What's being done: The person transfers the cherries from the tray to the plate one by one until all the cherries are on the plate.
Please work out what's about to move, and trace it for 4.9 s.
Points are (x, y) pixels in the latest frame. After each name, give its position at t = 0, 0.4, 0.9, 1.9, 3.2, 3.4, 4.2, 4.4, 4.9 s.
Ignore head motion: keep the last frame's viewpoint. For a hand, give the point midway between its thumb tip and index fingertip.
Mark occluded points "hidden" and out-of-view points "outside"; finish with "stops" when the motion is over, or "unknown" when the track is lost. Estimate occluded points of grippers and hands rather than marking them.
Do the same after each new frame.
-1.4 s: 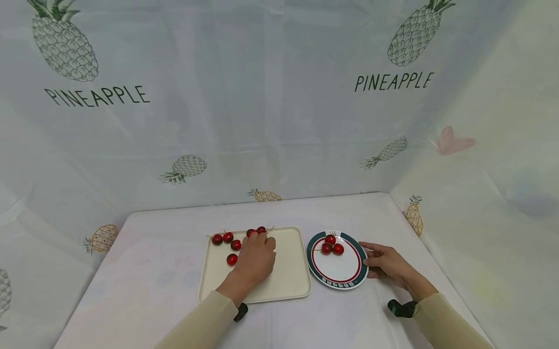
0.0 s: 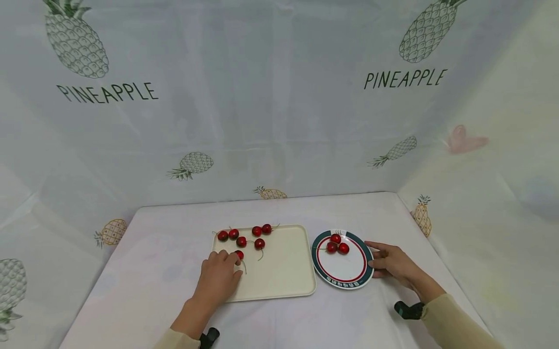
red cherry: (239, 255) (239, 255) (237, 254) (236, 253) (244, 249) (247, 248) (282, 242) (295, 242) (317, 247)
left hand: (238, 274) (242, 276) (242, 274) (226, 274) (225, 261) (229, 260) (266, 251) (278, 251) (302, 251)

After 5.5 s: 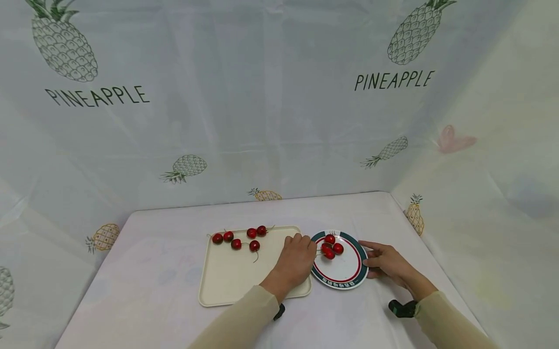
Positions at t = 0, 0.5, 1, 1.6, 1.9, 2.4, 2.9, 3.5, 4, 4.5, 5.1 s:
red cherry: (329, 253) (335, 256) (342, 254) stops
left hand: (314, 255) (322, 258) (330, 260) (334, 258) (334, 256) (318, 249) (269, 243) (204, 241) stops

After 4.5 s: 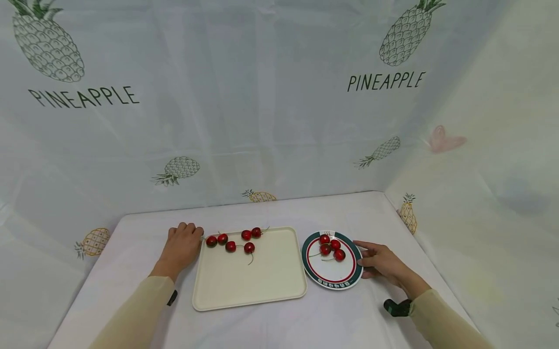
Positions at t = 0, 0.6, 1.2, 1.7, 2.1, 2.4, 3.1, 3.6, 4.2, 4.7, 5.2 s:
red cherry: (211, 241) (210, 242) (209, 241) (209, 241) (216, 239) (222, 239) (256, 244) (284, 245) (308, 245) (312, 243) (316, 244)
left hand: (196, 241) (195, 242) (191, 245) (192, 246) (200, 247) (209, 247) (241, 249) (271, 249) (296, 247) (303, 247) (308, 251)

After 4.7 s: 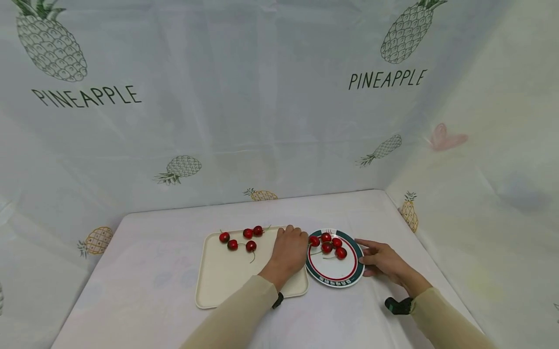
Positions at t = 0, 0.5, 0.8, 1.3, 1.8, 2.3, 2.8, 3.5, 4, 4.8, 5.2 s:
left hand: (305, 245) (309, 249) (311, 250) (314, 251) (314, 251) (316, 251) (295, 244) (232, 236) (216, 232) (216, 235) (211, 235)

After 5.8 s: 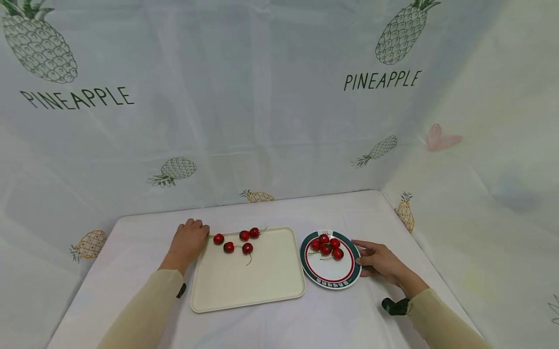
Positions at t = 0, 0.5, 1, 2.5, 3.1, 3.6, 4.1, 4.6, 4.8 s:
red cherry: (218, 238) (221, 236) (223, 236) (254, 240) (283, 247) (310, 250) (324, 253) stops
left hand: (202, 238) (204, 240) (204, 242) (235, 247) (267, 252) (297, 254) (311, 256) stops

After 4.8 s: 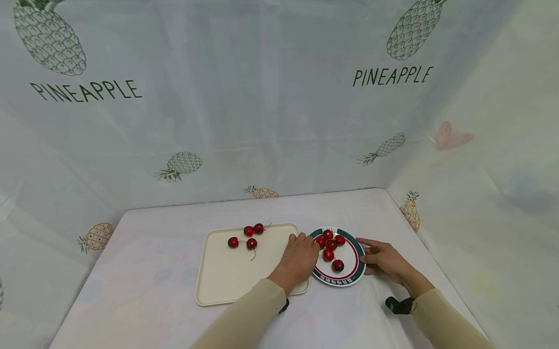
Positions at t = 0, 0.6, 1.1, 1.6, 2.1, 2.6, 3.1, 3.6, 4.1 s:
left hand: (316, 256) (316, 253) (316, 252) (314, 251) (304, 247) (269, 241) (244, 248) (248, 256) (240, 255)

